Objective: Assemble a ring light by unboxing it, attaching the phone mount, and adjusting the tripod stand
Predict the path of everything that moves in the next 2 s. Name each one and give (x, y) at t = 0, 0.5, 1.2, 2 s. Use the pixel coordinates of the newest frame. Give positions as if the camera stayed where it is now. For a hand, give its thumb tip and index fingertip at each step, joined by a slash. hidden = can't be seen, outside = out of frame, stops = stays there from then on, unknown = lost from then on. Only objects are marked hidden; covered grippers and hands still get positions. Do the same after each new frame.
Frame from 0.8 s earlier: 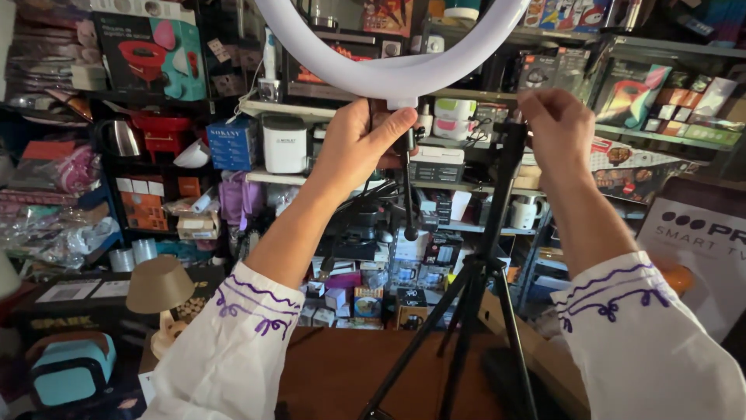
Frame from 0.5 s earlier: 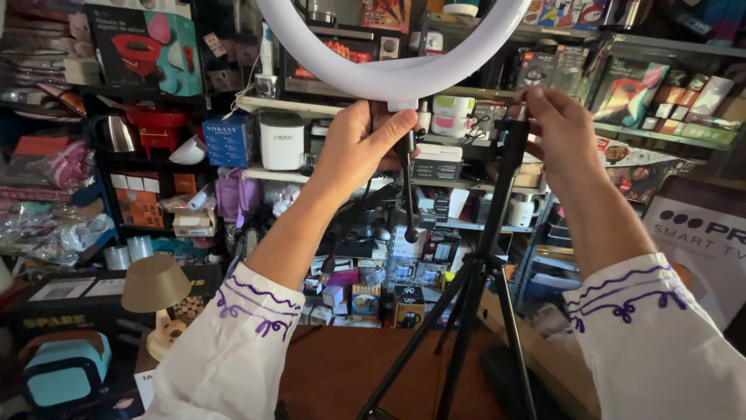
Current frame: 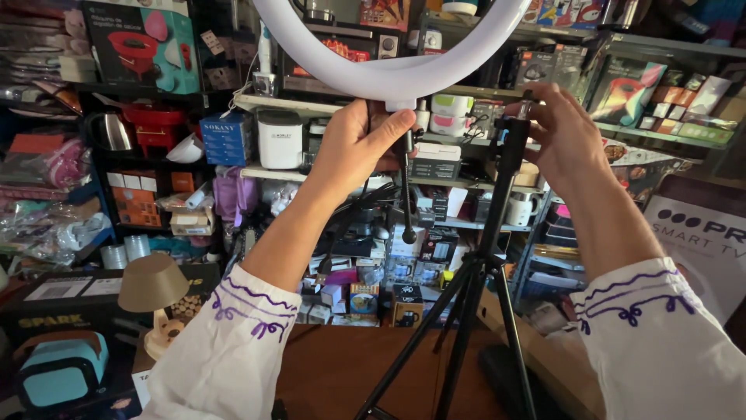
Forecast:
white ring light: (393, 78) (392, 87) (404, 90) (306, 311)
left hand: (405, 110)/(392, 126) (410, 125)/(408, 128) (420, 129)/(400, 150) (290, 352)/(298, 351)
right hand: (548, 86)/(528, 88) (533, 94)/(523, 92) (532, 97)/(527, 93) (399, 416)/(410, 369)

